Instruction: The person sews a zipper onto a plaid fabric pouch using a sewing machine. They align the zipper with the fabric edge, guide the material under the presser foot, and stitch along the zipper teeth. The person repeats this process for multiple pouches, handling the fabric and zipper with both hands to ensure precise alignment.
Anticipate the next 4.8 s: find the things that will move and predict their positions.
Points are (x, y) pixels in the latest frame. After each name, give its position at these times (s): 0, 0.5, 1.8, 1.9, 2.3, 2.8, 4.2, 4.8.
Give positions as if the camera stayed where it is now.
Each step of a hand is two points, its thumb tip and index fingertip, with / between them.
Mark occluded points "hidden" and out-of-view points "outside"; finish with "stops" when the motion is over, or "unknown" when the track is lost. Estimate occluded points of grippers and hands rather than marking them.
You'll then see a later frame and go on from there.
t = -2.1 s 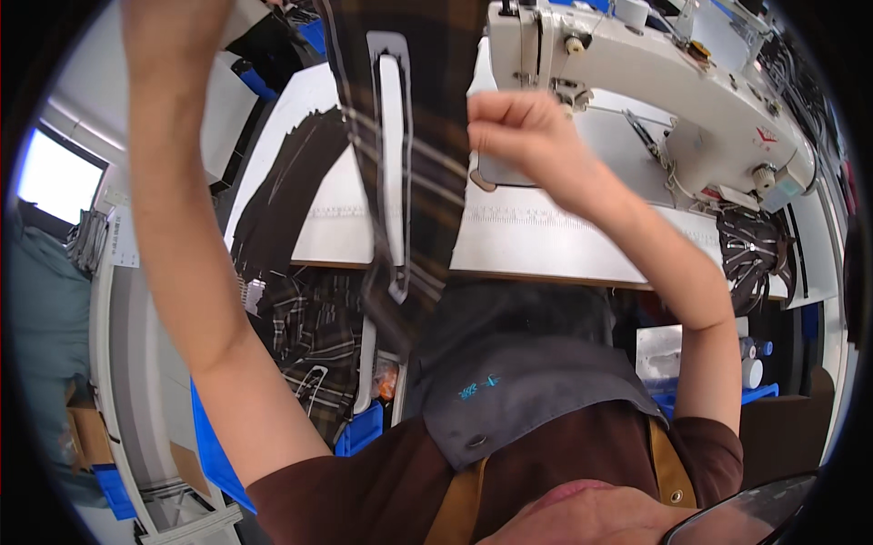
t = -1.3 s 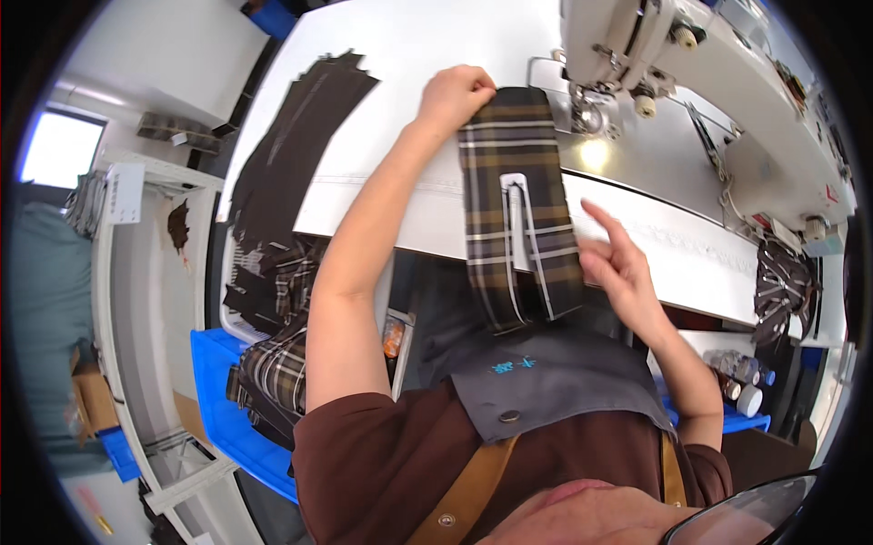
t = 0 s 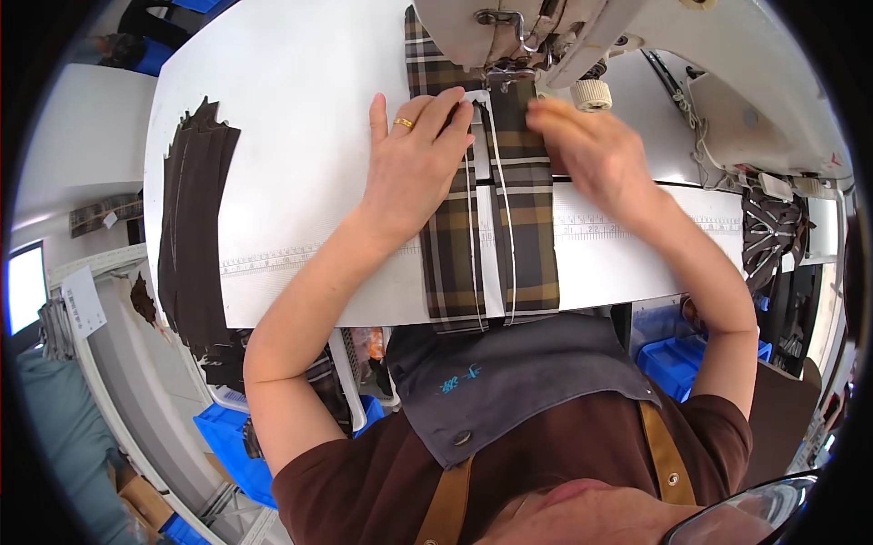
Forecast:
plaid fabric panel with slit: (491, 166) (507, 168) (519, 167) (520, 166) (502, 186) (476, 174) (507, 187) (507, 187)
brown zipper with metal teeth: hidden hidden hidden hidden hidden (768, 204) (553, 264) (523, 238)
left hand: (464, 140)/(465, 113) (485, 154)/(477, 118) (503, 151)/(495, 113) (502, 152)/(496, 113) (470, 149)/(473, 112) (452, 138)/(452, 106) (514, 347)/(531, 314) (532, 285)/(556, 268)
right hand: (553, 144)/(536, 120) (556, 96)/(557, 90) (552, 83)/(550, 79) (552, 85)/(549, 80) (560, 100)/(548, 86) (784, 197)/(785, 182) (564, 226)/(524, 202) (536, 177)/(521, 159)

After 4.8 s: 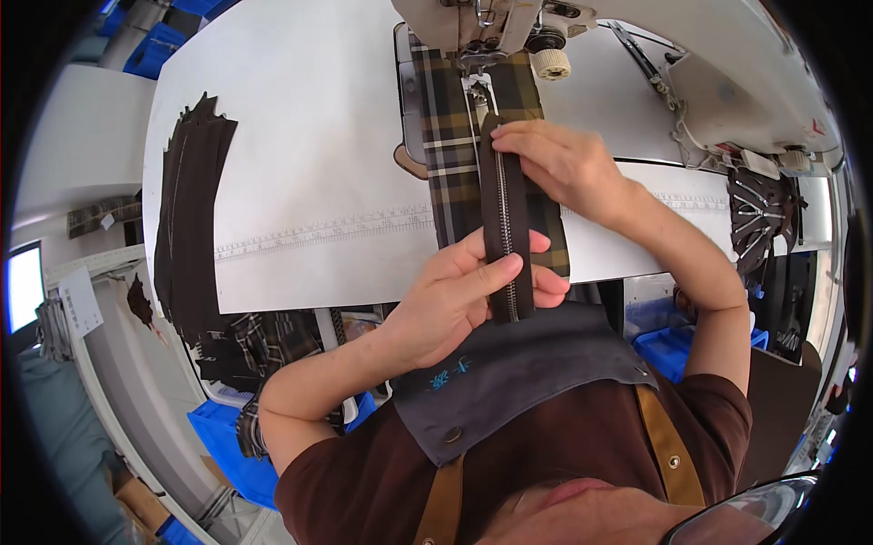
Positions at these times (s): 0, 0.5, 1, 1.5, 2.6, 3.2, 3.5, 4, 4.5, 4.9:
plaid fabric panel with slit: (475, 163) (485, 165) (483, 160) (483, 158) (473, 167) (473, 167) (473, 167) (473, 167) (473, 167) (515, 172)
brown zipper with metal teeth: (505, 215) (509, 200) (500, 187) (499, 186) (511, 172) (500, 187) (501, 188) (498, 190) stops
dark brown fabric strip: hidden hidden hidden hidden (209, 222) (411, 260) (421, 250) (442, 212) (453, 205) (445, 200)
left hand: (513, 256)/(538, 243) (459, 126)/(465, 104) (451, 124)/(461, 103) (446, 128)/(468, 106) (214, 203)/(198, 194) (367, 323)/(392, 274) (388, 278)/(420, 254) (432, 144)/(465, 118) (442, 138)/(468, 107) (443, 138)/(469, 109)
right hand: (517, 160)/(501, 141) (523, 124)/(512, 111) (501, 127)/(492, 112) (501, 119)/(493, 107) (511, 117)/(495, 94) (494, 122)/(488, 99) (495, 124)/(488, 101) (493, 131)/(490, 103) (491, 137)/(488, 111) (492, 137)/(488, 114)

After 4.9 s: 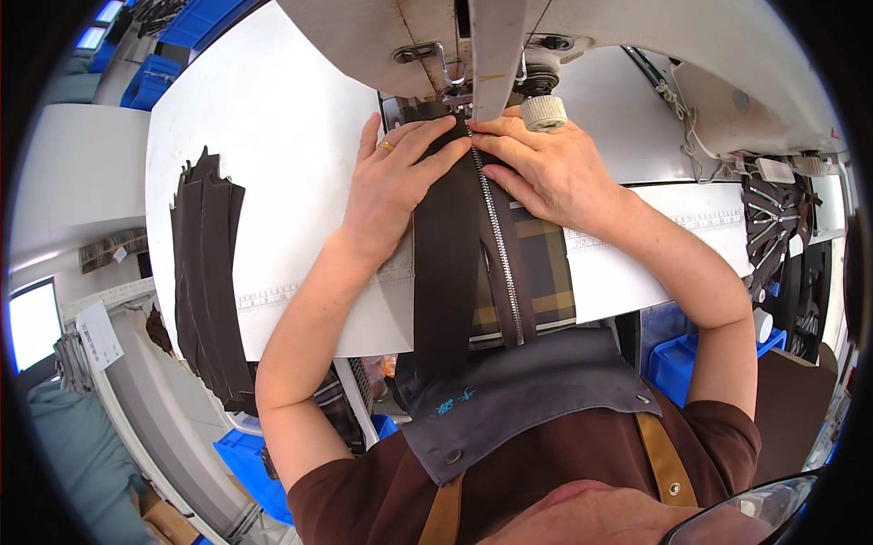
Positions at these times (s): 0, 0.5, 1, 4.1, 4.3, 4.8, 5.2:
left hand: (439, 176)/(463, 142) (441, 186)/(463, 146) (437, 179)/(466, 143) (457, 183)/(471, 131) stops
right hand: (490, 170)/(484, 146) (488, 167)/(469, 131) (487, 167)/(472, 133) (717, 146)/(700, 119) (534, 129)/(481, 98) (527, 120)/(515, 101) (526, 108)/(529, 99)

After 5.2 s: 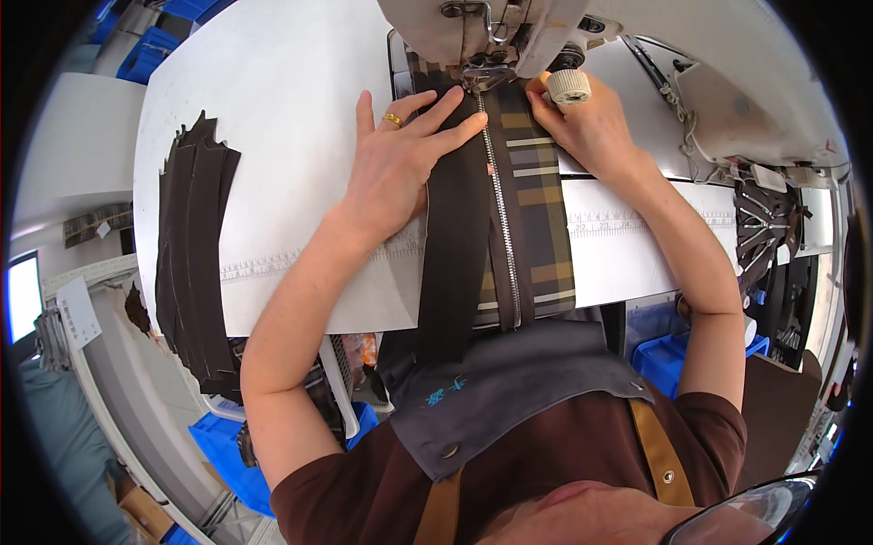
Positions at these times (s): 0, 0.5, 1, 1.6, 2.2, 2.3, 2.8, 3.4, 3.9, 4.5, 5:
plaid fabric panel with slit: (525, 184) (525, 186) (526, 175) (533, 189) (538, 196) (538, 194) (536, 203) (536, 202) (533, 188) (530, 211) (528, 202)
brown zipper with metal teeth: (502, 207) (503, 207) (499, 203) (505, 215) (514, 220) (514, 218) (508, 227) (502, 228) (498, 217) (500, 229) (498, 211)
dark brown fabric strip: (457, 221) (458, 221) (453, 216) (463, 221) (465, 226) (463, 225) (467, 230) (465, 228) (471, 240) (468, 237) (467, 221)
left hand: (454, 163)/(481, 120) (460, 164)/(481, 119) (438, 148)/(477, 109) (468, 311)/(480, 285) (468, 311)/(489, 291) (464, 312)/(489, 293) (457, 314)/(488, 292) (476, 321)/(487, 288) (472, 212)/(503, 179) (543, 190)/(557, 114) (460, 171)/(456, 121)
right hand: (533, 96)/(537, 88) (528, 123)/(488, 90) (548, 117)/(519, 92) (534, 317)/(515, 304) (528, 319)/(507, 304) (530, 317)/(510, 302) (527, 331)/(515, 329) (518, 342)/(509, 332) (516, 325)/(505, 297) (518, 327)/(504, 301) (531, 330)/(507, 310)

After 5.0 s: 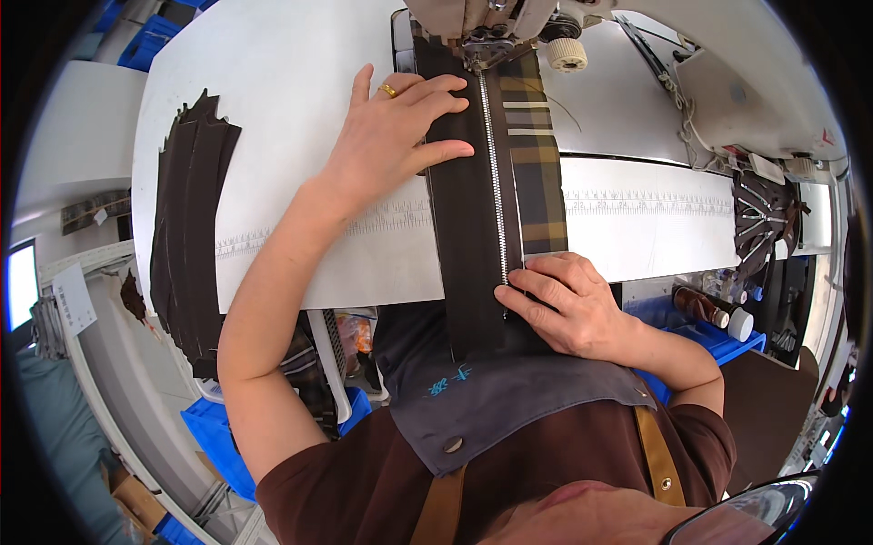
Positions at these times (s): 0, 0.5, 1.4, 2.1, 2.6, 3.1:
plaid fabric panel with slit: (527, 180) (530, 177) (498, 188) (484, 127) stops
brown zipper with metal teeth: (496, 188) (495, 180) (487, 105) (480, 80) stops
dark brown fabric strip: (465, 198) (465, 187) (454, 112) (438, 70) (436, 52) (438, 53)
left hand: (459, 149)/(457, 100) (465, 145)/(461, 102) (465, 147)/(468, 103) (454, 103)/(465, 86) (454, 99)/(472, 83) (456, 94)/(465, 85)
right hand: (527, 309)/(503, 288) (519, 295)/(502, 261) (507, 193)/(491, 157) (513, 112)/(502, 91) (507, 66)/(493, 70) (506, 87)/(499, 68)

